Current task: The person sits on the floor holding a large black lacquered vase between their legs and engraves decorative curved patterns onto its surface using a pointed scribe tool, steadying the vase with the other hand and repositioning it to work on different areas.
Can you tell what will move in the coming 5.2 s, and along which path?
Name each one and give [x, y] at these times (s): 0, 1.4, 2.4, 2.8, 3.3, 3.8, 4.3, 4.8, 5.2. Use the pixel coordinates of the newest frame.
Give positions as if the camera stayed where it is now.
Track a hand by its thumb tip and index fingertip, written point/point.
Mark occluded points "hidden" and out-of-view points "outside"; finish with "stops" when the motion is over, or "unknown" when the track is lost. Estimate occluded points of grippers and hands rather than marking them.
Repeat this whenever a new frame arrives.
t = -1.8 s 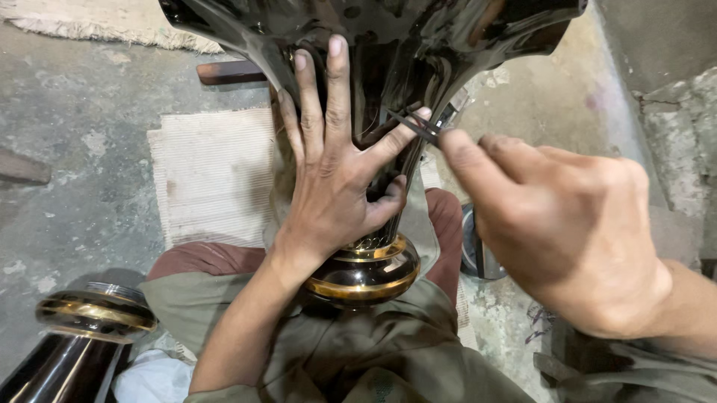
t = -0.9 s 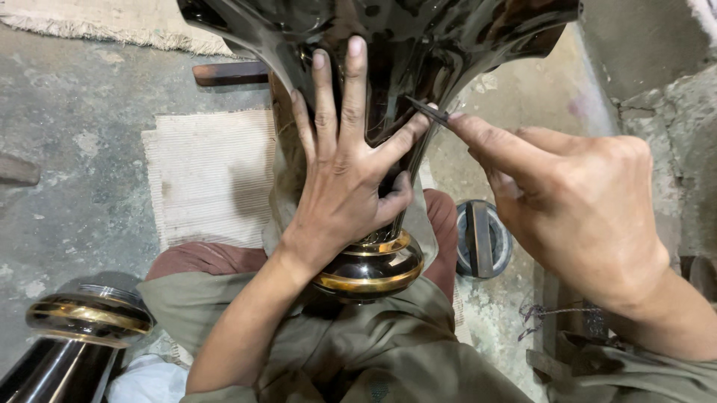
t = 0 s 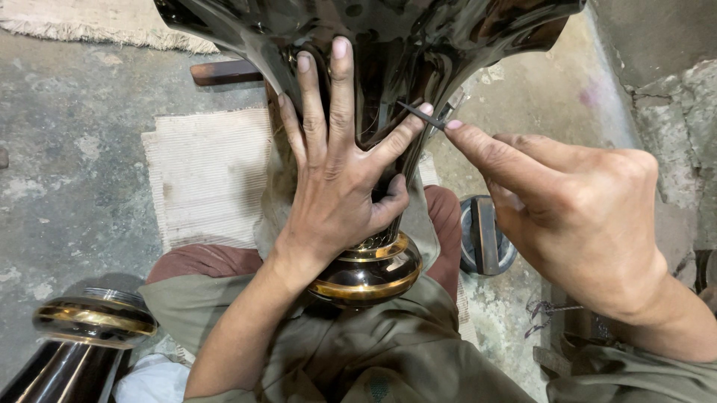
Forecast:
large black flared vase with gold bands: [370, 114] [374, 112] [383, 100] [383, 98] [373, 104] [383, 106] [384, 108] [381, 107] [371, 118]
two-pronged metal scribing divider: [447, 128] [441, 137] [455, 120] [460, 122] [447, 106] [450, 106] [453, 107] [460, 118] [464, 135]
left hand: [397, 175]/[432, 117] [394, 172]/[433, 115] [415, 165]/[451, 108] [416, 156]/[442, 118] [352, 151]/[297, 83] [358, 164]/[358, 100] [350, 184]/[353, 117] [347, 181]/[356, 118] [342, 201]/[346, 129]
right hand: [488, 166]/[452, 126] [470, 160]/[451, 135] [498, 149]/[468, 122] [477, 141]/[453, 95] [491, 131]/[456, 89] [460, 127]/[441, 97] [503, 136]/[457, 108] [508, 148]/[496, 97] [482, 163]/[490, 128]

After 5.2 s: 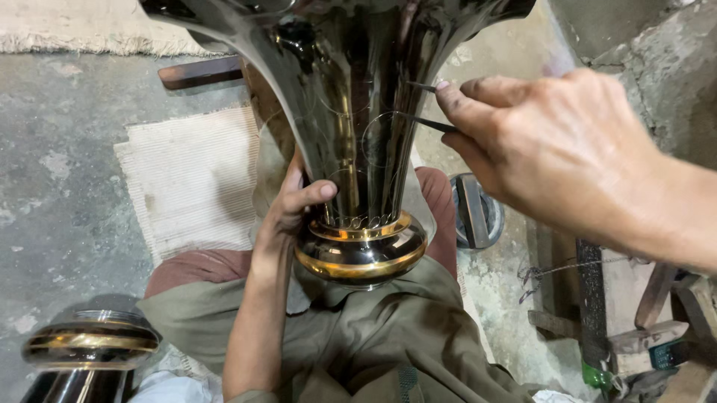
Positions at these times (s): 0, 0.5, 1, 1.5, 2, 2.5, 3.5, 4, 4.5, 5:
large black flared vase with gold bands: [352, 106] [337, 110] [320, 106] [308, 101] [318, 104] [316, 107] [320, 107] [341, 106] stops
two-pronged metal scribing divider: [446, 113] [407, 96] [381, 85] [455, 56] [533, 25] [457, 8] [443, 118] [456, 114] stops
left hand: [334, 192]/[326, 122] [312, 205]/[314, 147] [298, 201]/[299, 147] [291, 188]/[301, 145] [331, 194]/[206, 101] [338, 193]/[209, 83] [328, 190]/[226, 85] [366, 167]/[393, 112] [374, 170]/[402, 107] [376, 168]/[405, 110]
right hand: [467, 138]/[470, 104] [485, 116]/[441, 88] [483, 86]/[430, 72] [455, 92]/[440, 79] [493, 43]/[504, 19] [440, 6]/[451, 7] [434, 139]/[435, 90] [451, 136]/[455, 92] [455, 133]/[470, 97] [452, 134]/[467, 102]

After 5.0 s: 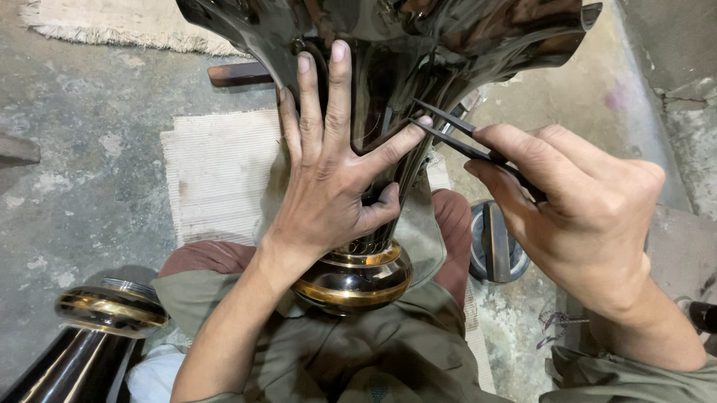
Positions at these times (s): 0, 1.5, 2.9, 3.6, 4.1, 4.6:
large black flared vase with gold bands: [370, 121] [388, 113] [373, 119] [380, 115] [391, 108] [393, 106]
two-pronged metal scribing divider: [479, 147] [440, 117] [456, 138] [434, 130] [437, 116] [457, 123]
left hand: [395, 184]/[429, 131] [418, 186]/[445, 123] [393, 183]/[432, 123] [402, 180]/[447, 113] [417, 178]/[448, 122] [409, 172]/[397, 109]
right hand: [471, 163]/[489, 133] [486, 141]/[461, 111] [471, 164]/[465, 129] [469, 157]/[458, 123] [465, 128]/[451, 101] [473, 141]/[450, 112]

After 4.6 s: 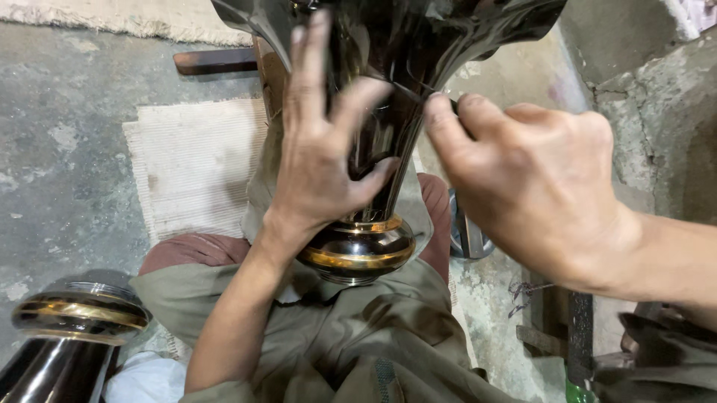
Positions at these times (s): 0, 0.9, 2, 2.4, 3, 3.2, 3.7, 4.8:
large black flared vase with gold bands: [374, 92] [368, 103] [346, 116] [328, 114] [322, 109] [326, 107] [300, 106] [293, 111]
two-pronged metal scribing divider: [441, 103] [440, 96] [456, 116] [408, 99] [417, 118] [462, 149] [427, 145] [407, 146]
left hand: [390, 157]/[379, 94] [331, 173]/[342, 118] [308, 201]/[322, 140] [292, 204]/[312, 145] [292, 194]/[242, 108] [332, 185]/[277, 122] [328, 178]/[352, 139] [313, 177]/[347, 131]
right hand: [457, 120]/[434, 93] [495, 146]/[457, 101] [505, 131]/[444, 92] [483, 112]/[432, 75] [436, 145]/[426, 91] [456, 173]/[455, 127] [425, 155]/[447, 116] [402, 158]/[415, 132]

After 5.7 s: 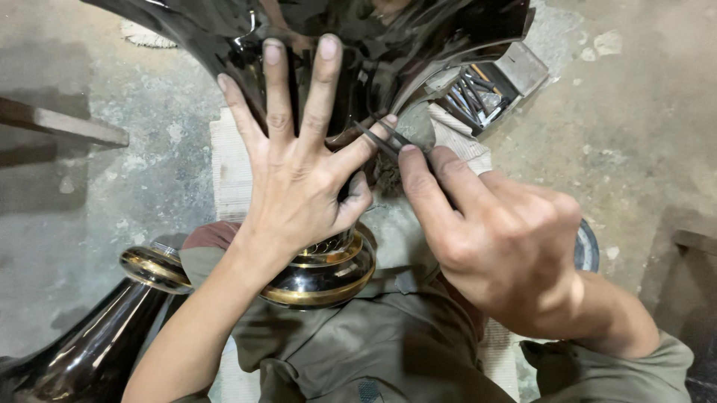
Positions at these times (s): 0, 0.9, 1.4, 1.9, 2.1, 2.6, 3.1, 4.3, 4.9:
large black flared vase with gold bands: [325, 112] [330, 108] [329, 108] [331, 104] [334, 104] [335, 103] [331, 104] [336, 101] [326, 105]
two-pronged metal scribing divider: [403, 150] [432, 148] [417, 149] [403, 149] [408, 144] [413, 142] [416, 143] [414, 141] [398, 131]
left hand: [352, 173]/[384, 133] [377, 180]/[398, 131] [348, 180]/[379, 136] [361, 176]/[389, 129] [376, 181]/[399, 130] [376, 179]/[401, 127] [372, 183]/[394, 132] [372, 174]/[393, 135] [331, 176]/[217, 62]
right hand: [433, 176]/[413, 147] [446, 167]/[444, 136] [436, 173]/[433, 145] [433, 197]/[410, 149] [453, 187]/[412, 139] [452, 176]/[426, 141] [447, 169]/[428, 141] [444, 181]/[415, 135] [418, 167]/[402, 113]

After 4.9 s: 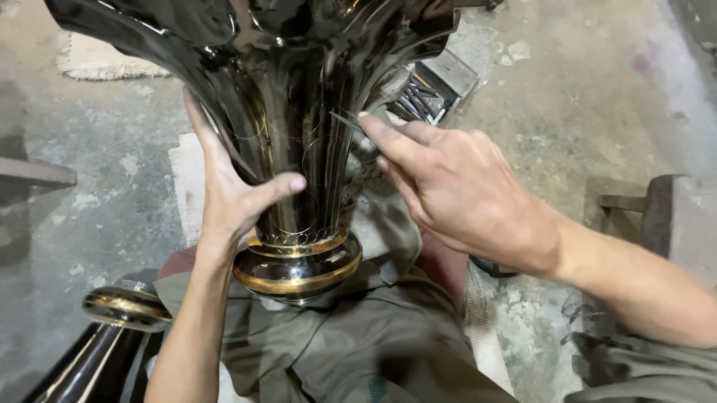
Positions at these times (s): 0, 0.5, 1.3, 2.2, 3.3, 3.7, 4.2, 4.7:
large black flared vase with gold bands: [291, 116] [301, 117] [289, 124] [270, 138] [271, 118] [276, 112] [287, 106] [299, 128]
two-pronged metal scribing divider: [363, 130] [362, 125] [374, 146] [374, 144] [371, 111] [412, 135] [427, 34] [195, 27]
left hand: [306, 180]/[176, 86] [323, 194]/[201, 100] [315, 204]/[185, 110] [285, 231]/[157, 132] [286, 211]/[164, 111] [294, 209]/[177, 115] [299, 209]/[196, 111] [275, 196]/[280, 111]
right hand: [385, 160]/[365, 114] [404, 159]/[370, 117] [373, 179]/[378, 125] [392, 150]/[353, 136] [390, 123]/[357, 101] [392, 154]/[380, 90] [398, 38]/[420, 20] [232, 34]/outside

